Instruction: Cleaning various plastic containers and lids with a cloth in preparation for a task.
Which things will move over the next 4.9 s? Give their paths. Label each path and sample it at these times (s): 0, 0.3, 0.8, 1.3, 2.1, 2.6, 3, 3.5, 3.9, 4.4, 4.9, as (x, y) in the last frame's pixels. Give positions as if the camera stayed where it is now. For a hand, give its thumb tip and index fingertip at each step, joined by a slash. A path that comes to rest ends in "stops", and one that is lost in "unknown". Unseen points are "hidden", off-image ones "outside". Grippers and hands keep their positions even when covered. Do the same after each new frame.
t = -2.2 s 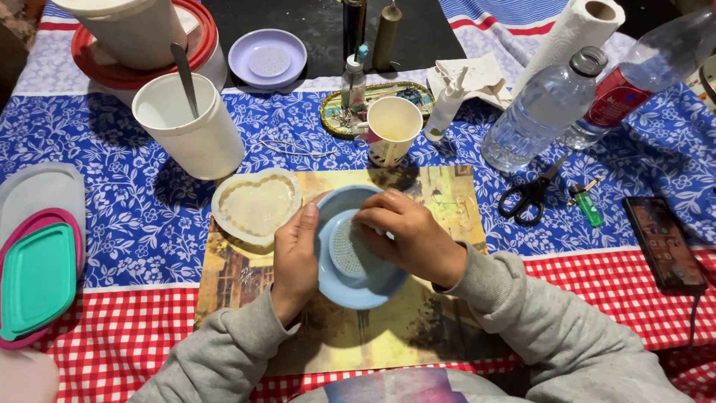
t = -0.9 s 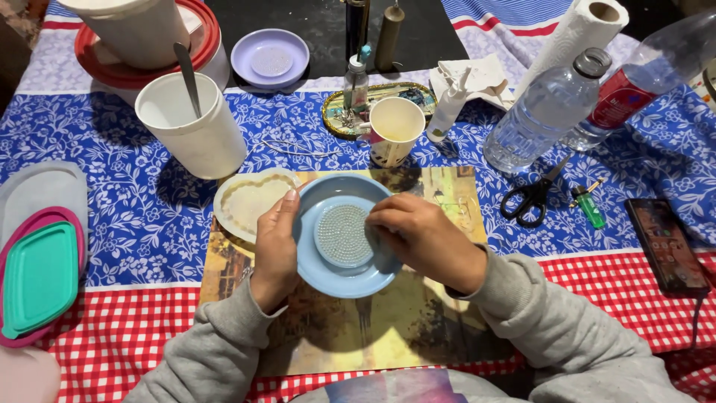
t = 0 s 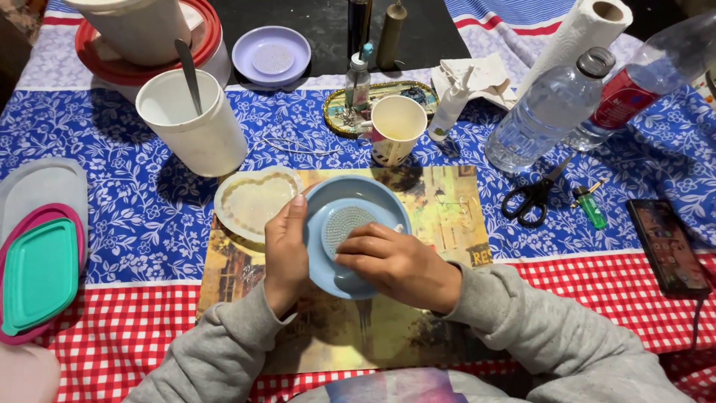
light blue round dish with textured center: (355, 236) (342, 227) (344, 231) (343, 231) (346, 232) (349, 233) (348, 234) (356, 242) (364, 254) (352, 238) (345, 232)
left hand: (298, 197)/(324, 185) (280, 190)/(309, 177) (284, 189)/(313, 177) (282, 190)/(313, 179) (289, 192)/(316, 178) (290, 192)/(319, 183) (290, 191)/(319, 182) (308, 201)/(333, 189) (327, 211)/(348, 199) (295, 196)/(323, 184) (284, 191)/(313, 179)
right hand: (363, 277)/(337, 258) (373, 267)/(354, 252) (380, 263)/(365, 250) (387, 239)/(372, 229) (378, 238)/(369, 224) (392, 220)/(380, 208) (374, 245)/(363, 232) (362, 265)/(345, 249) (358, 261)/(340, 249) (380, 221)/(369, 206) (371, 274)/(358, 261)

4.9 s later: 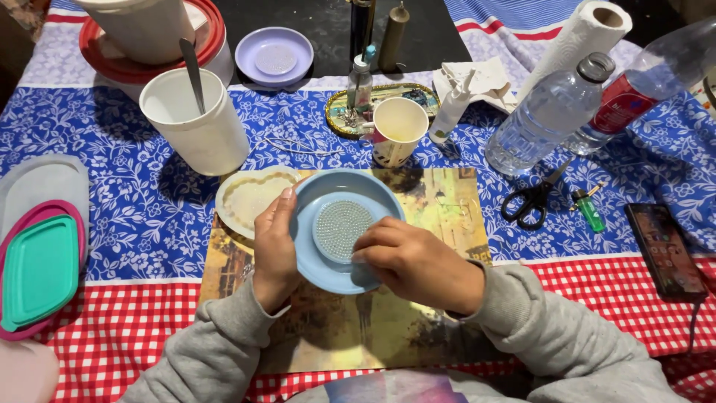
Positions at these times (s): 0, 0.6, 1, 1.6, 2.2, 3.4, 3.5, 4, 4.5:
light blue round dish with textured center: (347, 232) (357, 237) (350, 232) (359, 242) (358, 239) (334, 217) (334, 220) (356, 223) (355, 234)
small wad of white cloth: hidden hidden hidden hidden hidden hidden hidden (339, 280) (350, 294)
left hand: (286, 191)/(315, 179) (300, 201)/(327, 187) (293, 195)/(320, 183) (311, 200)/(337, 188) (305, 198)/(330, 189) (271, 181)/(303, 170) (278, 186)/(306, 172) (312, 227)/(331, 193) (310, 215)/(320, 187)
right hand: (373, 273)/(360, 261) (362, 284)/(343, 268) (364, 251)/(354, 238) (367, 237)/(358, 219) (363, 275)/(341, 260) (382, 219)/(375, 200) (382, 231)/(368, 214) (335, 275)/(329, 263) (374, 300)/(339, 292)

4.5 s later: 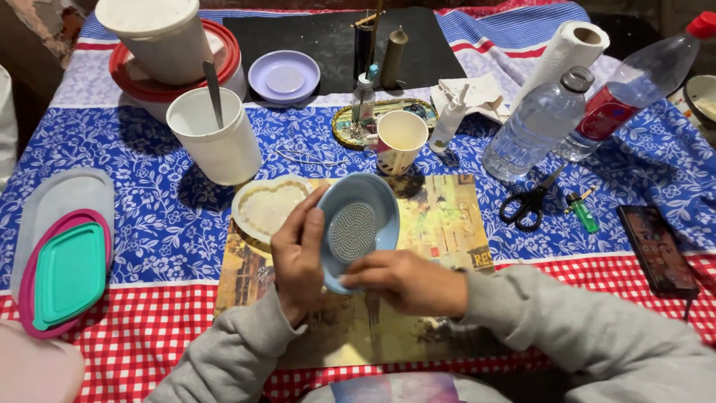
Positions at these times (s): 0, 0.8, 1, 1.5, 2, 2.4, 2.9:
light blue round dish with textured center: (357, 231) (344, 259) (336, 240) (293, 115) (277, 40) (285, 28) (303, 29)
small wad of white cloth: (353, 287) (373, 311) (377, 316) (457, 212) (455, 212) (448, 205) (450, 207)
left hand: (316, 212)/(324, 188) (312, 202)/(336, 207) (299, 184)/(323, 183) (264, 110)/(282, 110) (249, 38)/(244, 45) (265, 3)/(268, 17) (290, 23)/(296, 30)
right hand: (376, 293)/(343, 285) (402, 285)/(392, 281) (401, 305)/(380, 307) (465, 210)/(455, 199) (461, 213)/(451, 204) (457, 206)/(447, 198) (458, 207)/(449, 199)

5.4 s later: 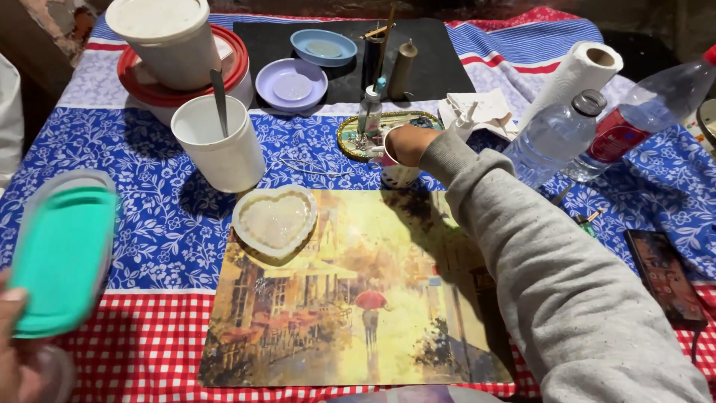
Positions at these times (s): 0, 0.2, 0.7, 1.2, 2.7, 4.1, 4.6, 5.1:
teal rectangular plastic lid: (59, 262) (194, 282) (346, 255) (369, 252) (353, 236) (365, 254) (364, 257) (348, 236)
small wad of white cloth: hidden hidden (431, 141) (399, 241) hidden hidden hidden (366, 270)
left hand: (36, 297)/(44, 272) (144, 295)/(154, 271) (331, 278)/(338, 247) (353, 275)/(364, 222) (331, 231)/(344, 207) (338, 232)/(360, 218) (338, 233)/(360, 220) (324, 225)/(339, 205)
right hand: (402, 153)/(396, 154) (406, 157)/(397, 157) (428, 136)/(417, 129) (404, 243)/(390, 231) (354, 291)/(337, 275) (374, 239)/(359, 220) (372, 252)/(355, 233) (371, 281)/(375, 272)

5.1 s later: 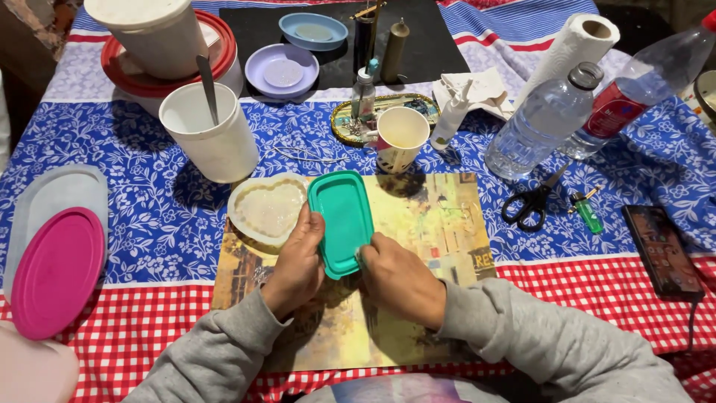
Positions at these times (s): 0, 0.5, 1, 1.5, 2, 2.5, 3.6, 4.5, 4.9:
teal rectangular plastic lid: (341, 224) (348, 229) (351, 235) (355, 242) (333, 220) (340, 224) (352, 241) (347, 242) (347, 244)
small wad of white cloth: (360, 257) (378, 186) hidden hidden hidden hidden hidden hidden hidden
left hand: (316, 214)/(331, 193) (315, 210)/(332, 197) (320, 214)/(338, 201) (327, 221)/(346, 207) (303, 206)/(318, 189) (311, 210)/(326, 193) (320, 212)/(337, 200) (320, 215)/(341, 211) (323, 216)/(345, 212)
right hand: (366, 268)/(370, 259) (387, 197)/(380, 182) (376, 249)/(360, 237) (378, 251)/(342, 226) (381, 287)/(347, 249) (369, 282)/(327, 242) (386, 252)/(333, 227) (410, 237)/(351, 209) (407, 230)/(347, 201)

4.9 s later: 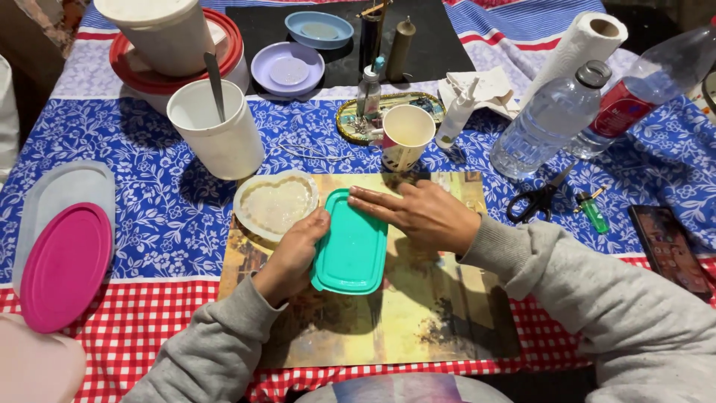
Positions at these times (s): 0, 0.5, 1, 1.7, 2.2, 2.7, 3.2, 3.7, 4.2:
teal rectangular plastic lid: (350, 241) (336, 222) (350, 234) (348, 229) (333, 215) (338, 223) (334, 217) (327, 213) (351, 240)
left hand: (326, 213)/(348, 209) (310, 203)/(330, 195) (322, 210)/(344, 202) (318, 207)/(340, 196) (296, 196)/(319, 183) (300, 198)/(326, 191) (295, 195)/(321, 186) (289, 190)/(319, 185) (320, 210)/(344, 202)
right hand: (410, 226)/(350, 197) (391, 280)/(362, 247) (381, 250)/(338, 208) (371, 245)/(331, 200) (406, 268)/(356, 241) (404, 253)/(359, 222) (366, 291)/(318, 251) (407, 263)/(344, 238) (389, 256)/(329, 221)

